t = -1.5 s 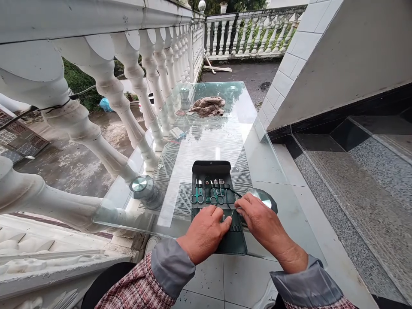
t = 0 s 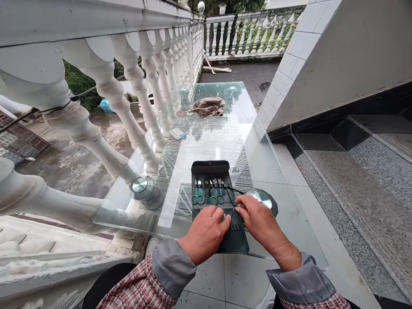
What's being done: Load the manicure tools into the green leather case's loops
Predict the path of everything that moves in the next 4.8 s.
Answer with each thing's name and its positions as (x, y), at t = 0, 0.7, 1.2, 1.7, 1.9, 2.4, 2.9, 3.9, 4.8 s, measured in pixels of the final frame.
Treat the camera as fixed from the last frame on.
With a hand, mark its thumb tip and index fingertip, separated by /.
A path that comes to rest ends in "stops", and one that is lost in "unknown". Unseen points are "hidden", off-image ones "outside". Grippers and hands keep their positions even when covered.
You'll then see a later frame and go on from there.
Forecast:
slim green manicure pick: (234, 215) (233, 217) (255, 198) hidden hidden hidden hidden hidden hidden
left hand: (224, 225)/(228, 218) (222, 224)/(226, 221) (221, 225)/(228, 217) (222, 225)/(227, 219) (223, 224)/(227, 220) (228, 231)/(226, 223) (222, 231)/(221, 226) (222, 228)/(229, 224) (225, 232)/(229, 228)
right hand: (240, 206)/(236, 206) (232, 205)/(234, 213) (255, 207)/(262, 219) (242, 185)/(243, 190) (238, 189)/(240, 193) (240, 198)/(236, 200) (236, 206)/(233, 212) (240, 208)/(236, 212) (245, 203)/(238, 208)

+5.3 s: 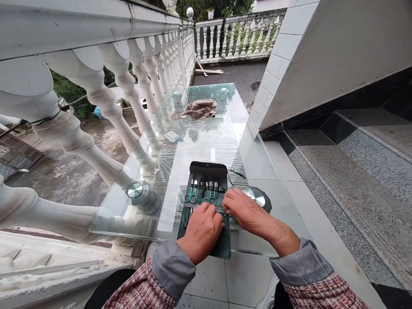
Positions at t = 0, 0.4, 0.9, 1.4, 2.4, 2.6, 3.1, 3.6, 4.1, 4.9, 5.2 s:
slim green manicure pick: (223, 215) (228, 209) (246, 210) hidden hidden hidden hidden hidden hidden hidden hidden
left hand: (220, 222)/(216, 225) (218, 214)/(219, 220) (216, 204)/(217, 208) (195, 233)/(190, 222) (200, 244)/(191, 230) (194, 249)/(189, 229) (187, 244)/(187, 227) (195, 236)/(187, 226) (200, 236)/(189, 226) (204, 227)/(193, 225) (194, 222)/(192, 216)
right hand: (231, 209)/(228, 213) (234, 203)/(230, 209) (246, 195)/(246, 199) (241, 205)/(242, 205) (208, 235)/(215, 238) (204, 242)/(214, 238) (202, 237)/(213, 236) (208, 231)/(216, 236) (208, 229)/(214, 235) (208, 228)/(214, 235) (215, 220)/(217, 225)

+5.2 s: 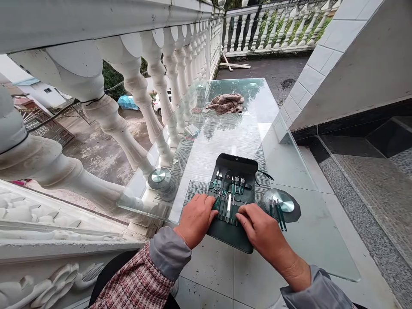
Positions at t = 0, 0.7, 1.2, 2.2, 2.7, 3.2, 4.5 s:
flat silver nail file: (229, 207) (232, 208) (234, 209) (229, 208) (232, 208) (234, 209) (288, 216)
bunch of thin green manicure tools: (221, 205) hidden hidden hidden hidden hidden (239, 214)
left hand: (215, 212)/(214, 206) (219, 209)/(223, 197) (221, 211)/(227, 197) (222, 208)/(226, 193) (225, 214)/(228, 192) (220, 208)/(227, 200) (225, 214)/(230, 203)
right hand: (240, 214)/(240, 219) (235, 208)/(229, 204) (229, 208)/(228, 195) (226, 201)/(231, 191) (224, 201)/(226, 199) (225, 198)/(228, 197) (275, 203)/(275, 195)

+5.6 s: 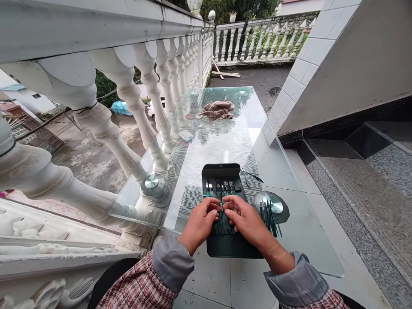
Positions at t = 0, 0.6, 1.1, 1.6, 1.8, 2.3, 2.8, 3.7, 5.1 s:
bunch of thin green manicure tools: (221, 215) (222, 206) (219, 204) (219, 204) (220, 207) (259, 182) (288, 219) (280, 220) (280, 220)
left hand: (214, 214)/(221, 205) (218, 220)/(222, 205) (221, 215)/(219, 196) (220, 213)/(222, 198) (223, 226)/(223, 196) (226, 233)/(229, 215) (227, 229)/(231, 226) (222, 230)/(226, 234) (215, 204)/(218, 207)
right hand: (226, 211)/(222, 202) (220, 209)/(220, 200) (220, 207)/(219, 202) (220, 204)/(219, 202) (219, 201)/(218, 199) (258, 184)/(260, 181) (279, 205)/(279, 200) (272, 202)/(266, 195) (232, 203)/(229, 210)

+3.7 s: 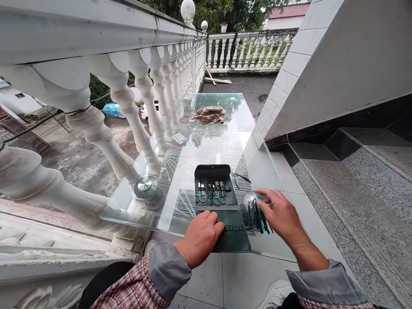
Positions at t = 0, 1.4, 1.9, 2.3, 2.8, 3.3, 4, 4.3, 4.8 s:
small green scissors: (218, 197) hidden (232, 200) (238, 182) (239, 178) hidden hidden hidden hidden
small green nail clippers: (220, 187) (220, 187) (220, 187) (220, 187) (220, 187) (220, 187) (218, 184) (218, 185) (233, 179)
left hand: (212, 229)/(217, 233) (207, 205)/(209, 208) (206, 206)/(211, 201) (206, 207)/(212, 200) (205, 208)/(212, 200) (208, 208)/(213, 201) (212, 212)/(211, 213) (210, 212)/(210, 214) (209, 214)/(210, 214)
right hand: (258, 201)/(253, 194) (222, 203)/(219, 210) (242, 205)/(242, 212) (240, 185)/(239, 190) (240, 186)/(238, 191) (232, 187)/(229, 189) (217, 191)/(213, 183) (216, 187)/(216, 184) (229, 180)/(230, 176)

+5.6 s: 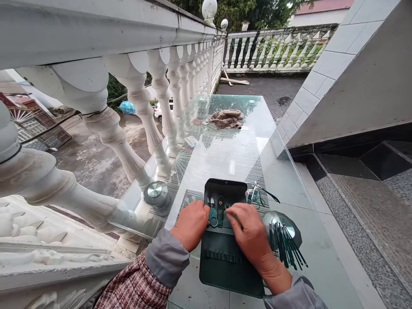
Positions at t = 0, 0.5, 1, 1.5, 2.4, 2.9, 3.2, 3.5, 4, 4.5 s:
small green scissors: (212, 216) (212, 218) (210, 218) (207, 221) (223, 218) (252, 201) (250, 200) stops
left hand: (205, 221)/(204, 218) (201, 219)/(204, 220) (203, 229)/(204, 225) (198, 222)/(201, 220) (219, 218)/(221, 214) (207, 219)/(206, 214) (207, 214)/(206, 211) (208, 204)/(205, 204) (208, 198)/(204, 192) (208, 197)/(204, 192)
right hand: (232, 214)/(227, 210) (222, 223)/(220, 210) (224, 220)/(221, 207) (221, 221)/(220, 210) (228, 226)/(224, 217) (256, 208)/(253, 202) (256, 206)/(252, 199) (241, 217)/(234, 209) (233, 220)/(227, 220) (233, 221)/(227, 220)

